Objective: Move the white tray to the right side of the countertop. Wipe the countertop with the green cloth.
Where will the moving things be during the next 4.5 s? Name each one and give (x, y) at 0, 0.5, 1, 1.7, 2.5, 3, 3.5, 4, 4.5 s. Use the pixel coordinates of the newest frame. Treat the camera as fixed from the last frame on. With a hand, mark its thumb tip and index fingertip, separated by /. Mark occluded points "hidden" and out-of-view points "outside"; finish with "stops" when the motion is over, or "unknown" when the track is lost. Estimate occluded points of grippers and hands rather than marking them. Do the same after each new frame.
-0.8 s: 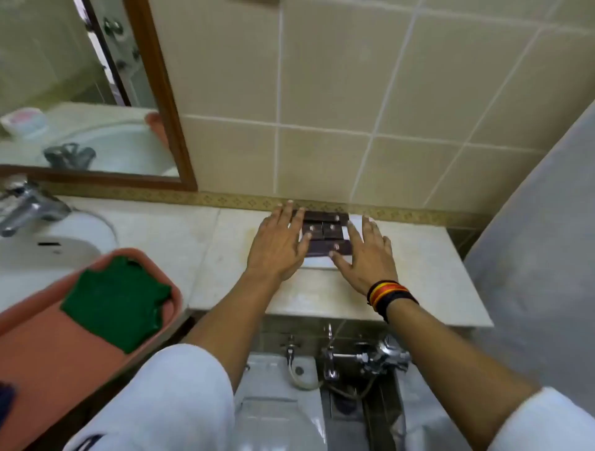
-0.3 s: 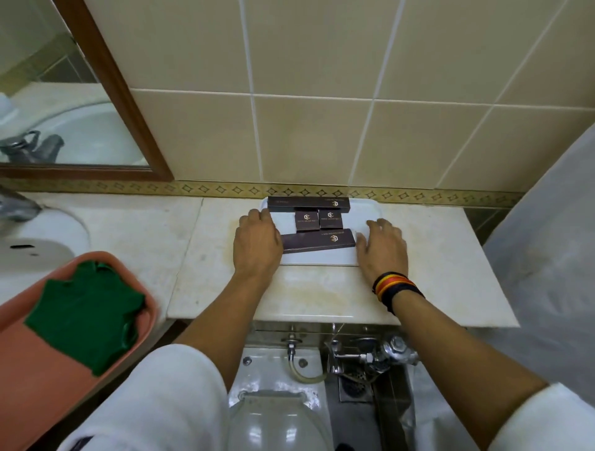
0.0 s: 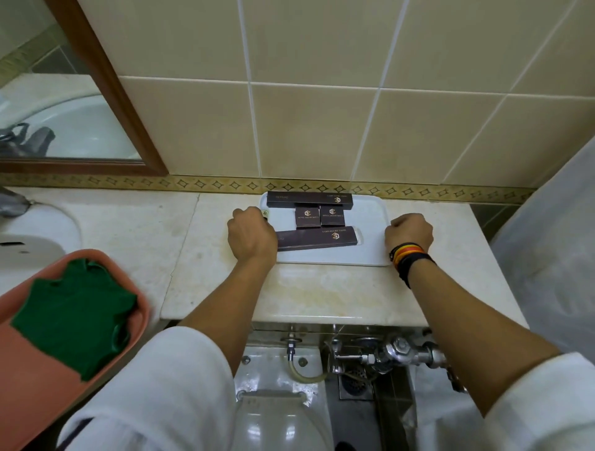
white tray with brown toiletry boxes: (324, 229) (386, 247) (498, 275) (479, 260) stops
green cloth: (74, 317) (74, 317) (74, 317) (74, 317) (77, 314) (79, 287) (274, 274) (393, 304) (389, 227)
left hand: (262, 223)/(255, 220) (322, 197)/(308, 204) (466, 198)/(442, 205) (431, 208)/(435, 171) (11, 313)/(15, 310) (37, 294)/(40, 276) (244, 274)/(255, 264) (295, 273)/(298, 247) (295, 271)/(300, 247)
right hand: (399, 229)/(396, 225) (452, 276)/(455, 277) (526, 338)/(536, 343) (479, 231)/(513, 198) (61, 334)/(66, 293) (69, 325)/(60, 293) (262, 298)/(272, 283) (381, 319)/(401, 295) (371, 220)/(386, 204)

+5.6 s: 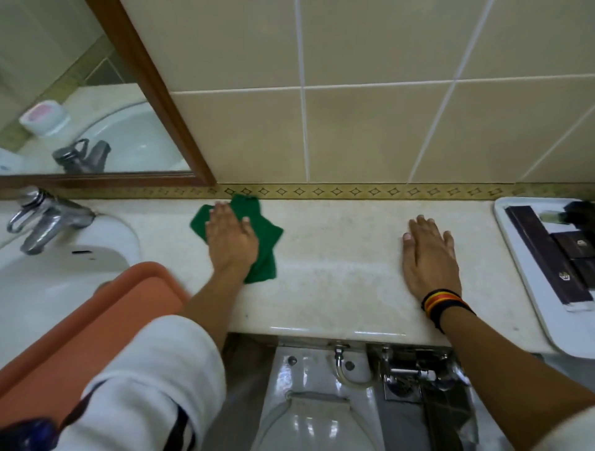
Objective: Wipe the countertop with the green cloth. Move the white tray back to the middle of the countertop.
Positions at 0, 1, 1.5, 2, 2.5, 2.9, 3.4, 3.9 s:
white tray with brown toiletry boxes: (569, 272) (569, 272) (592, 282) outside (426, 256) (386, 249) (379, 250) (379, 250)
green cloth: (242, 236) (228, 242) (230, 244) (230, 244) (230, 244) (230, 244) (230, 241) (167, 256)
left hand: (244, 219)/(223, 207) (233, 227)/(209, 215) (413, 216)/(402, 193) (520, 230)/(491, 239) (350, 222)/(340, 236) (306, 228)/(298, 219) (205, 223)/(194, 223) (130, 232)/(137, 220)
right hand: (411, 234)/(414, 222) (409, 236)/(410, 225) outside outside (525, 277)/(525, 271) (464, 255)/(470, 251) (248, 248)/(269, 245) (192, 264)/(202, 246)

